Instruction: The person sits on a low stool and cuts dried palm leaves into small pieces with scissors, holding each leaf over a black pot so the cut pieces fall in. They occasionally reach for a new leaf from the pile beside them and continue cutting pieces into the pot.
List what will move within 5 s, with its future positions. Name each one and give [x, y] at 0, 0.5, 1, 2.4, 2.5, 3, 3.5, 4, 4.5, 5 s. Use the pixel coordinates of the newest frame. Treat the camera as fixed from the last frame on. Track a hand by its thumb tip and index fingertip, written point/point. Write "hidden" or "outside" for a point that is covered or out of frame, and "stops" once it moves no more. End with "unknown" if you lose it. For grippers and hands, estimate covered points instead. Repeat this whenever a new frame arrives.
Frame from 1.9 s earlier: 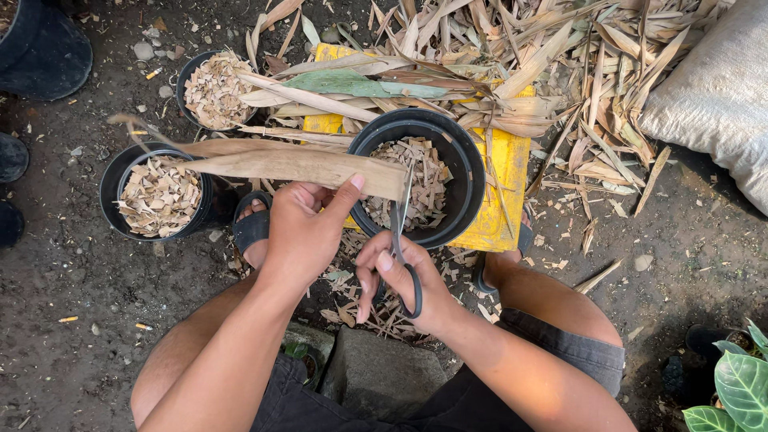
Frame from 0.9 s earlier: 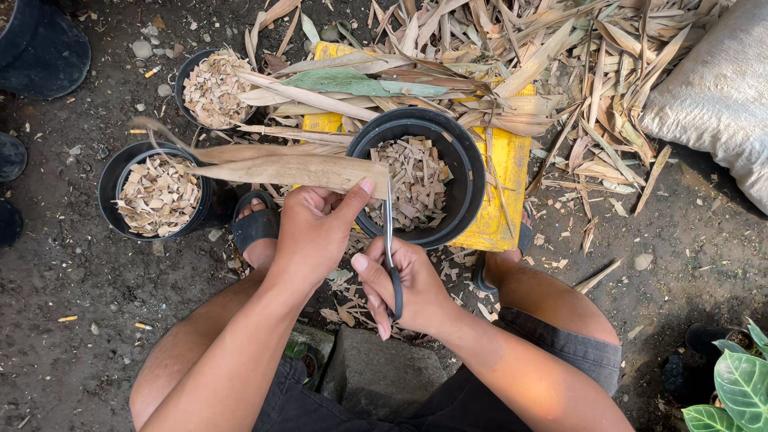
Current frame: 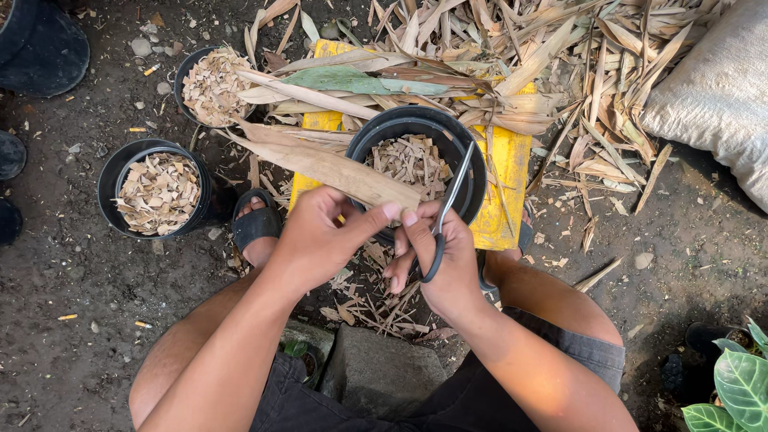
black-handled scissors: [443, 216] [428, 239] [404, 243] [401, 240] [398, 242] [397, 239] [394, 250] [391, 246] [439, 213] [470, 206]
bunch of broad tan dried leaves: [334, 169] [313, 151] [319, 161] [320, 161] [328, 165] [330, 167] [332, 171] [337, 172] [357, 187] [383, 181]
left hand: [385, 207]/[391, 203] [325, 156]/[330, 151] [336, 165]/[342, 160] [338, 165]/[342, 165] [346, 167]/[349, 169] [351, 175]/[354, 179] [360, 178]/[363, 183] [364, 179]/[368, 184] [386, 200]/[390, 196] [345, 179]/[354, 160]
right hand: [411, 215]/[410, 221] [409, 244]/[390, 244] [380, 263]/[371, 270] [379, 256]/[369, 266] [378, 262]/[365, 273] [369, 260]/[374, 276] [368, 264]/[362, 273] [363, 260]/[373, 277] [412, 215]/[403, 221] [437, 207]/[432, 211]

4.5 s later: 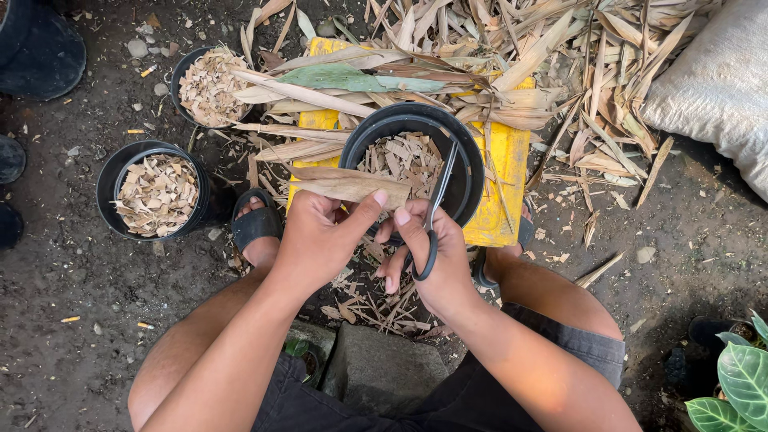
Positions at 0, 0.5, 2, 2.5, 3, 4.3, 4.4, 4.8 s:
black-handled scissors: [433, 211] [463, 203] [398, 242] [403, 234] [395, 242] [446, 209] [447, 209] [453, 214]
bunch of broad tan dried leaves: [352, 187] [377, 181] [345, 164] [357, 172] [359, 171] [392, 201] [393, 202] [384, 187]
left hand: [380, 199]/[385, 195] [338, 180]/[347, 161] [330, 163]/[332, 157] [345, 171]/[347, 167] [350, 171]/[354, 167] [391, 206]/[398, 202] [394, 209]/[399, 205] [365, 184]/[368, 176]
right hand: [406, 214]/[398, 220] [430, 205]/[427, 209] [372, 256]/[362, 268] [375, 252]/[377, 268] [372, 253]/[365, 269] [412, 214]/[406, 213] [414, 214]/[409, 216] [425, 211]/[416, 215]

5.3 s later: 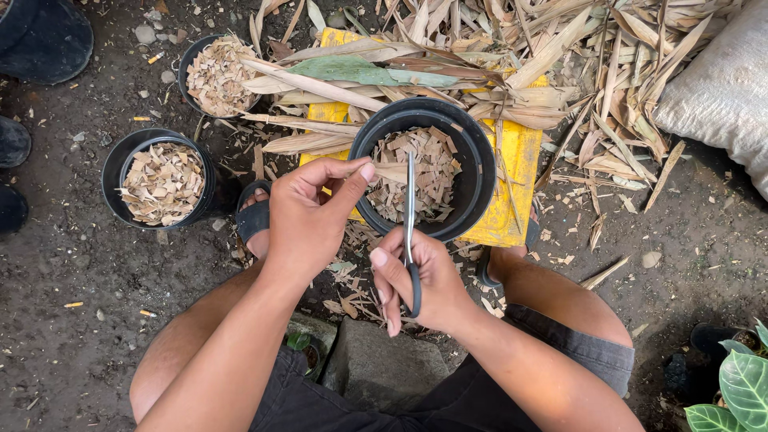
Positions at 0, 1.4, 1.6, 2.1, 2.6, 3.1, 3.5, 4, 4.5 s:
black-handled scissors: [409, 234] [427, 240] [577, 142] [580, 119] [584, 134] [577, 140] [594, 136] [487, 175] [472, 168]
narrow pale dried leaves: [316, 86] [316, 86] [316, 86] [316, 86] [311, 97] [303, 104] [260, 117] [260, 147] [315, 199]
long green leaf: [366, 73] [366, 73] [366, 73] [366, 73] [366, 73] [366, 73] [366, 73] [368, 97] [367, 97]
left hand: [370, 175]/[371, 165] [378, 195]/[373, 171] [382, 191]/[366, 141] [289, 128]/[278, 102] [346, 122]/[360, 106] [331, 133]/[346, 114] [293, 131]/[296, 116] [278, 155]/[279, 138] [373, 202]/[372, 190]
right hand: [380, 255]/[383, 268] [403, 275]/[401, 273] [530, 160]/[527, 158] [534, 129]/[543, 135] [537, 146]/[540, 150] [530, 149]/[533, 151] [545, 140]/[549, 142] [445, 190]/[447, 176] [431, 180]/[434, 179]

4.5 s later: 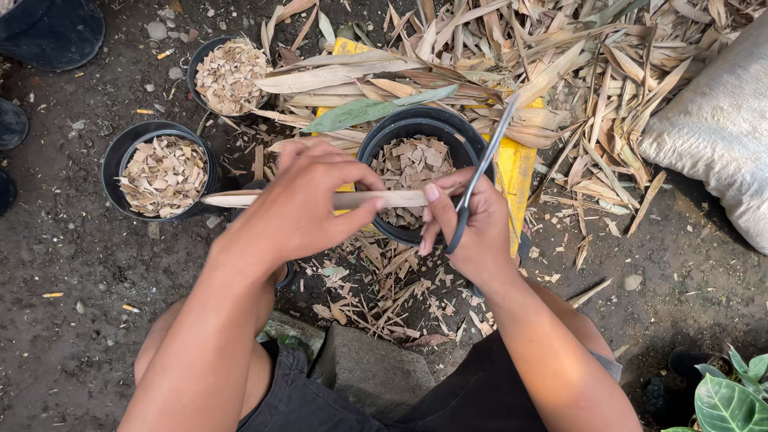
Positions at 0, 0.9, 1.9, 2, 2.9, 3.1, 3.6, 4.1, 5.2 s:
black-handled scissors: [473, 182] [447, 247] [435, 246] [432, 245] [425, 249] [424, 251] [422, 249] [411, 256] [451, 238]
narrow pale dried leaves: [324, 199] [329, 180] [328, 177] [329, 179] [331, 183] [326, 188] [325, 188] [319, 194] [367, 186]
left hand: [376, 208]/[375, 197] [377, 192]/[390, 179] [373, 186]/[382, 176] [373, 190]/[384, 180] [379, 193]/[389, 182] [380, 203]/[393, 192] [390, 195]/[397, 186] [393, 198]/[397, 185] [360, 194]/[369, 182]
right hand: [432, 191]/[435, 190] [428, 270]/[414, 271] [426, 264]/[404, 272] [419, 264]/[404, 275] [409, 266]/[399, 275] [400, 268]/[399, 279] [398, 266]/[397, 281] [389, 277]/[391, 287] [422, 246]/[411, 240]

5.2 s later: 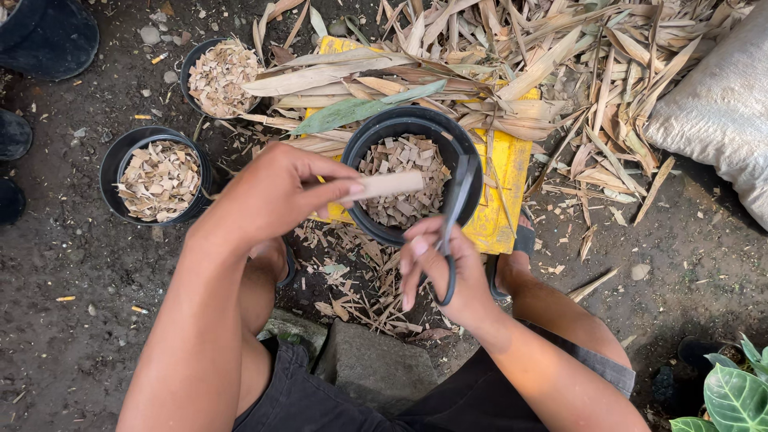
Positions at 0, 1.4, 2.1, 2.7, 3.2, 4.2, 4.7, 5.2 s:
black-handled scissors: [448, 234] [414, 248] [408, 254] [404, 257] [423, 247] [420, 256] [429, 242] [418, 253]
narrow pale dried leaves: [354, 188] [368, 200] [377, 202] [381, 208] [378, 209] [379, 198] [385, 194] [383, 191]
left hand: [354, 193]/[363, 180] [363, 200]/[372, 191] [374, 201]/[380, 192] [380, 207]/[384, 198] [386, 204]/[386, 201] [356, 197]/[363, 186] [365, 195]/[372, 184] [368, 192]/[378, 182]
right hand: [418, 243]/[407, 236] [387, 273]/[394, 282] [390, 279]/[380, 280] [378, 278]/[384, 286] [396, 261]/[393, 265] [402, 283]/[388, 266] [402, 261]/[407, 272] [394, 274]/[391, 275]

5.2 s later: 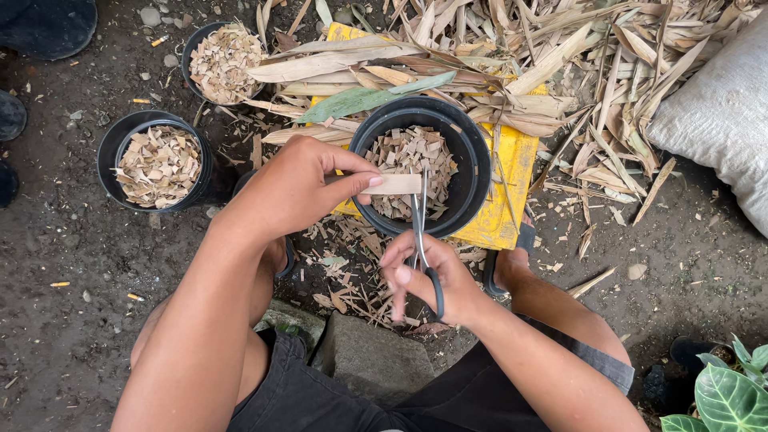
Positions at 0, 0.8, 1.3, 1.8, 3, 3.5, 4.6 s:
black-handled scissors: [420, 247] [412, 247] [413, 244] [444, 225] [419, 246] [419, 244] [409, 252]
narrow pale dried leaves: [386, 184] [386, 182] [385, 189] [398, 211] [385, 185] stops
left hand: [371, 184]/[382, 175] [374, 183]/[384, 178] [380, 192]/[389, 185] [399, 212]/[406, 202] [360, 190]/[364, 187] [367, 194]/[367, 195] [369, 193]/[371, 196]
right hand: [395, 267]/[391, 269] [390, 269]/[385, 274] [385, 266]/[385, 274] [413, 238]/[405, 235] [400, 273]/[388, 273] [392, 267]/[398, 279] [387, 277]/[384, 284]

